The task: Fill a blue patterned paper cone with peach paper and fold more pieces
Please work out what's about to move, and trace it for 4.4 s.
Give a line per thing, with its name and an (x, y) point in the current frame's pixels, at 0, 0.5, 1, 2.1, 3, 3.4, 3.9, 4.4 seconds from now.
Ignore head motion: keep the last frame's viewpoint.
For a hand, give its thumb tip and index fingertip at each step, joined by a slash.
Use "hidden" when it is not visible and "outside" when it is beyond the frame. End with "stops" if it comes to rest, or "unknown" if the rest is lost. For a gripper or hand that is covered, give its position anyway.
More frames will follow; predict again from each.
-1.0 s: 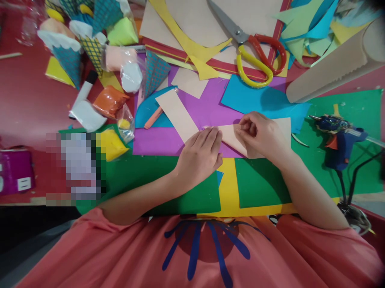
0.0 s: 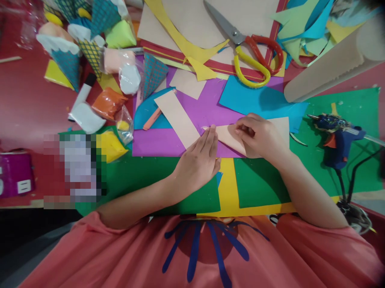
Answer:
left hand: (216, 156)/(217, 133) (209, 151)/(211, 134) (209, 151)/(215, 135) (226, 169)/(239, 150) (228, 170)/(244, 154) (227, 170)/(245, 153) (226, 170)/(247, 151) (228, 164)/(242, 145)
right hand: (238, 129)/(235, 132) (238, 129)/(235, 132) (239, 129)/(235, 132) (239, 130)/(236, 132) (297, 93)/(284, 84) (250, 114)/(249, 111) (251, 118)/(245, 110) (245, 124)/(250, 125)

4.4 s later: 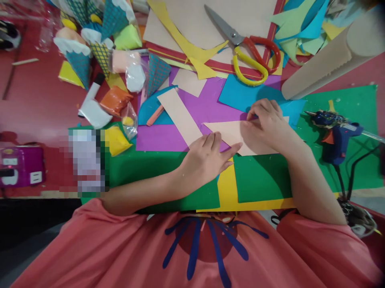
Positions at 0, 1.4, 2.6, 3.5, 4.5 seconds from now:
peach paper with a folded triangular end: (244, 137) (220, 100) (214, 113) (223, 151) (215, 148)
left hand: (228, 159)/(241, 140) (208, 126)/(210, 133) (211, 132)/(207, 145) (197, 122)/(193, 124) (215, 134)/(215, 128)
right hand: (244, 120)/(249, 121) (226, 129)/(226, 113) (223, 146)/(230, 103) (233, 133)/(232, 136) (221, 137)/(222, 131)

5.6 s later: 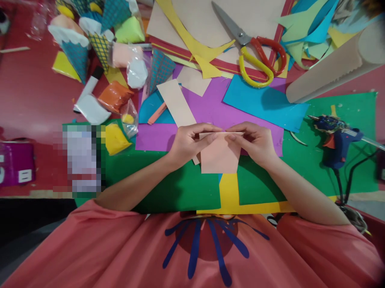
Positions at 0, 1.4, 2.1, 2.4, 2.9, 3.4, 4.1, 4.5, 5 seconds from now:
left hand: (221, 134)/(222, 132) (214, 125)/(219, 128) (220, 131)/(221, 129) (220, 132)/(221, 132) (226, 138)/(217, 139) (223, 135)/(216, 141) (219, 133)/(220, 130) stops
right hand: (226, 135)/(224, 133) (230, 132)/(229, 134) (228, 133)/(230, 135) (228, 135)/(229, 137) (228, 137)/(229, 140) (228, 137)/(229, 140) (227, 133)/(228, 134) (228, 132)/(230, 133) (239, 124)/(240, 142)

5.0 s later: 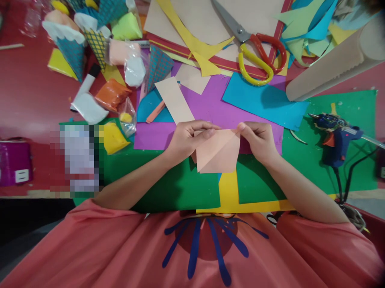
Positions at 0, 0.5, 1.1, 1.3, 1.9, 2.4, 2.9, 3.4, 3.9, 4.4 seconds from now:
peach paper with a folded triangular end: (218, 150) (217, 152) (216, 163) (217, 163) (217, 154) (215, 157) (216, 153) (218, 148) (213, 148) (218, 145)
left hand: (217, 129)/(218, 130) (217, 130)/(216, 133) (225, 140)/(216, 144) (223, 141)/(216, 145) (218, 133)/(213, 139) (219, 134)/(215, 140) (213, 130)/(210, 137) (206, 125)/(204, 131) (204, 125)/(201, 132) (205, 120)/(200, 128)
right hand: (239, 122)/(240, 141) (229, 131)/(232, 140) (221, 142)/(224, 147) (221, 142)/(223, 148) (226, 135)/(229, 141) (223, 137)/(226, 143) (229, 132)/(230, 137) (235, 129)/(236, 134) (234, 127)/(237, 133) (236, 123)/(240, 132)

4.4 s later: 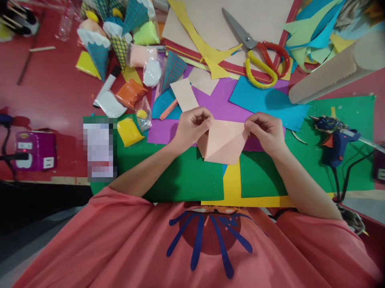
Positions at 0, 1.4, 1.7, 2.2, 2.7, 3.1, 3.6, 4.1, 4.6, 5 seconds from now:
peach paper with a folded triangular end: (225, 141) (224, 131) (223, 130) (223, 128) (219, 120) (221, 123) (223, 128) stops
scissors with red and yellow handles: (254, 46) (254, 46) (254, 47) (254, 36) (325, 135) (304, 160) (291, 159) (291, 160) (291, 161) (292, 163)
left hand: (214, 118)/(209, 125) (218, 127)/(227, 123) (216, 127)/(226, 122) (215, 127)/(225, 122) (217, 123)/(221, 115) (215, 129)/(226, 120) (220, 134)/(230, 128) (221, 135)/(232, 128) (221, 136)/(233, 127) (221, 136)/(233, 125)
right hand: (242, 122)/(245, 130) (244, 107)/(241, 114) (256, 65)/(261, 47) (254, 48)/(250, 39) (307, 149)/(310, 128) (292, 170)/(290, 151) (277, 167)/(276, 150) (275, 167)/(274, 148) (274, 167)/(275, 152) (277, 170)/(275, 155)

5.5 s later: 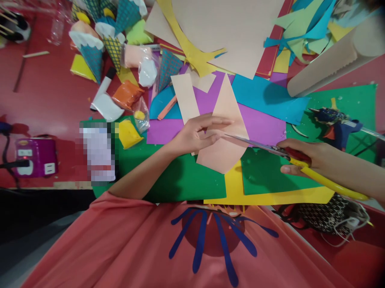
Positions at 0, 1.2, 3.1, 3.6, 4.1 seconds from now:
peach paper with a folded triangular end: (225, 128) (227, 130) (229, 131) (219, 98) (209, 95)
scissors with red and yellow handles: (290, 158) hidden (277, 157) (280, 145) hidden
left hand: (222, 138)/(234, 123) (224, 140)/(237, 124) (228, 145)/(241, 127) (219, 126)/(223, 103) (215, 119)/(218, 98)

